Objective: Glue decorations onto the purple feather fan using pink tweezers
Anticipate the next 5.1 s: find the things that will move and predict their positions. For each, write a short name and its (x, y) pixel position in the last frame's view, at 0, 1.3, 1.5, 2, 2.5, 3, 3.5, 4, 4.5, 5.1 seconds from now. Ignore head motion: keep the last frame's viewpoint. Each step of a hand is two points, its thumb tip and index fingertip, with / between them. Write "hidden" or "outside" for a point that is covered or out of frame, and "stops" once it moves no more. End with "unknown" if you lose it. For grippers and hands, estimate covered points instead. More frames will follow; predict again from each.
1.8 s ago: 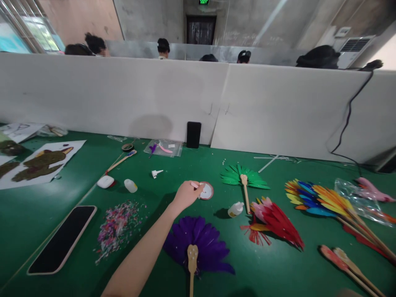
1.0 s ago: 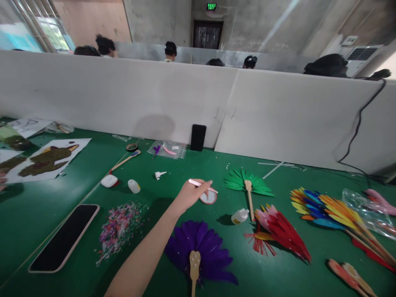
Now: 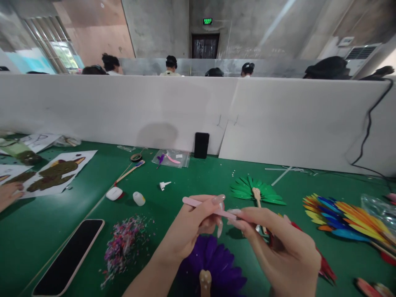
pink tweezers: (209, 209) (219, 248) (215, 248) (211, 253) (219, 257) (218, 252) (220, 254) (216, 256) (214, 248) (217, 231)
left hand: (222, 196)/(218, 217) (239, 249)/(234, 235) (229, 240)/(231, 239) (228, 243)/(229, 241) (234, 253)/(233, 243) (235, 251)/(233, 234) (237, 254)/(235, 241) (233, 247)/(233, 251) (237, 238)/(232, 253) (224, 217)/(228, 250)
right hand: (237, 220)/(237, 222) (247, 212)/(248, 241) (244, 210)/(243, 238) (242, 215)/(244, 233) (249, 204)/(244, 221) (248, 211)/(245, 229) (246, 212)/(246, 239) (247, 220)/(246, 242) (248, 224)/(236, 226) (253, 223)/(247, 242)

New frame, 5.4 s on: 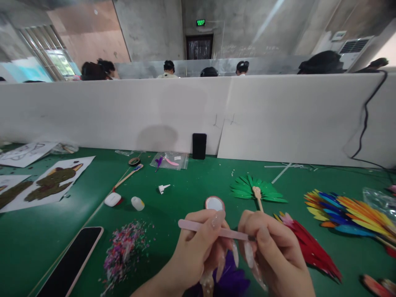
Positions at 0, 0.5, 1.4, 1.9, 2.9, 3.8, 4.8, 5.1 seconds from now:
pink tweezers: (217, 231) (221, 230) (218, 273) (210, 260) (210, 261) (210, 250) (200, 259) (215, 270)
left hand: (218, 213)/(226, 246) (221, 210)/(225, 240) (247, 291)/(237, 262) (231, 260)/(228, 269) (222, 249)/(223, 275) (218, 237)/(219, 271) (216, 249)/(220, 261) (243, 281)/(230, 254)
right hand: (253, 226)/(244, 251) (258, 228)/(249, 255) (251, 228)/(248, 264) (247, 240)/(250, 261) (248, 241)/(240, 243) (247, 237)/(240, 242) (249, 220)/(249, 251) (246, 224)/(249, 252)

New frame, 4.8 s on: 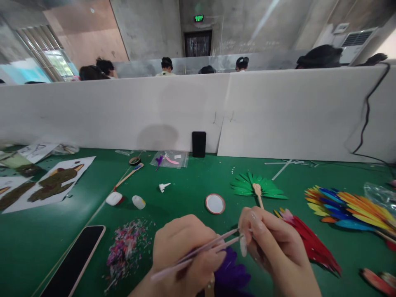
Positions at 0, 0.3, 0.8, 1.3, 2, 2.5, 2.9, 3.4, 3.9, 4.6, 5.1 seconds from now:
pink tweezers: (198, 255) (213, 265) (224, 263) (217, 265) (209, 241) (209, 247) (192, 257) (207, 249) (187, 252) outside hidden
left hand: (214, 245)/(218, 256) (240, 275)/(228, 249) (237, 271)/(232, 250) (223, 254)/(228, 252) (218, 224)/(220, 255) (215, 237)/(219, 269) (198, 243)/(211, 259) (215, 244)/(221, 258) (186, 240)/(203, 269) unknown
right hand: (247, 216)/(248, 246) (244, 220)/(247, 247) (243, 222)/(247, 242) (243, 218)/(243, 246) (245, 220)/(242, 245) (246, 218)/(242, 240) (251, 212)/(246, 235) (245, 219)/(236, 229) (233, 229)/(224, 237) unknown

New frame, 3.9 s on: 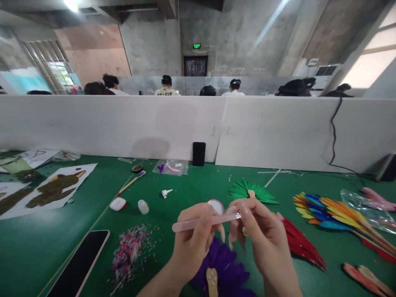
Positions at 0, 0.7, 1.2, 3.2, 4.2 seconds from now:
pink tweezers: (207, 221) (132, 280) outside (142, 276) outside
left hand: (208, 208)/(217, 236) (130, 259)/(155, 285) (119, 276)/outside (165, 264)/(171, 268) outside/(218, 283)
right hand: (237, 206)/(230, 213) (181, 249)/(175, 260) (161, 260)/(159, 283) (197, 216)/(195, 237) (236, 235)/(234, 269)

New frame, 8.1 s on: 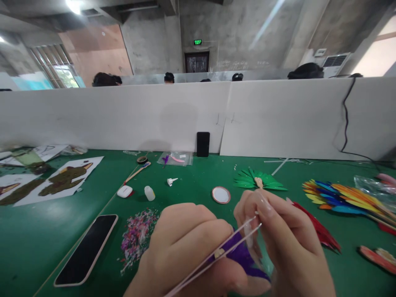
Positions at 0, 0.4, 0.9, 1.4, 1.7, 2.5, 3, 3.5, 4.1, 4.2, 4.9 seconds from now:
pink tweezers: (213, 258) (214, 256) (219, 259) (212, 258) (210, 259) (230, 258) (226, 263) (228, 264) stops
left hand: (258, 290)/(240, 246) (246, 265)/(236, 238) (247, 268)/(236, 239) (226, 257)/(228, 237) (225, 267)/(222, 238) (246, 272)/(230, 241) (247, 270)/(233, 245) (248, 274)/(230, 248) (242, 272)/(229, 247) (244, 273)/(232, 249) (250, 272)/(231, 250)
right hand: (254, 202)/(252, 238) (252, 200)/(251, 235) (252, 205)/(249, 236) (250, 204)/(249, 242) (248, 204)/(246, 240) (251, 212)/(240, 219) (245, 205)/(246, 237) (249, 208)/(245, 239) (246, 211)/(243, 239) (246, 211)/(245, 240) (250, 216)/(248, 239)

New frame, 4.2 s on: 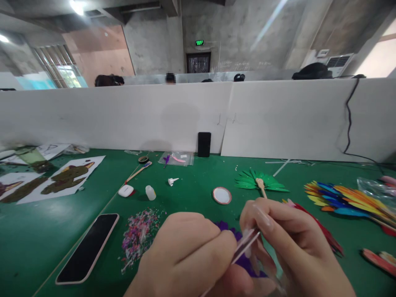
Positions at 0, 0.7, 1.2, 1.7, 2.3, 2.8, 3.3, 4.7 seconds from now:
pink tweezers: (229, 265) (231, 266) (228, 265) (216, 260) (232, 266) (232, 265) (231, 267) (220, 257)
left hand: (245, 273)/(233, 249) (251, 271)/(232, 250) (253, 266)/(235, 254) (241, 262)/(224, 250) (254, 273)/(235, 255) (250, 270)/(232, 255) (253, 275)/(231, 255) (244, 261)/(232, 237)
right hand: (247, 212)/(246, 240) (251, 216)/(249, 239) (249, 212)/(249, 241) (254, 209)/(257, 244) (252, 215)/(251, 233) (248, 212)/(248, 229) (255, 211)/(257, 241) (262, 193)/(248, 213)

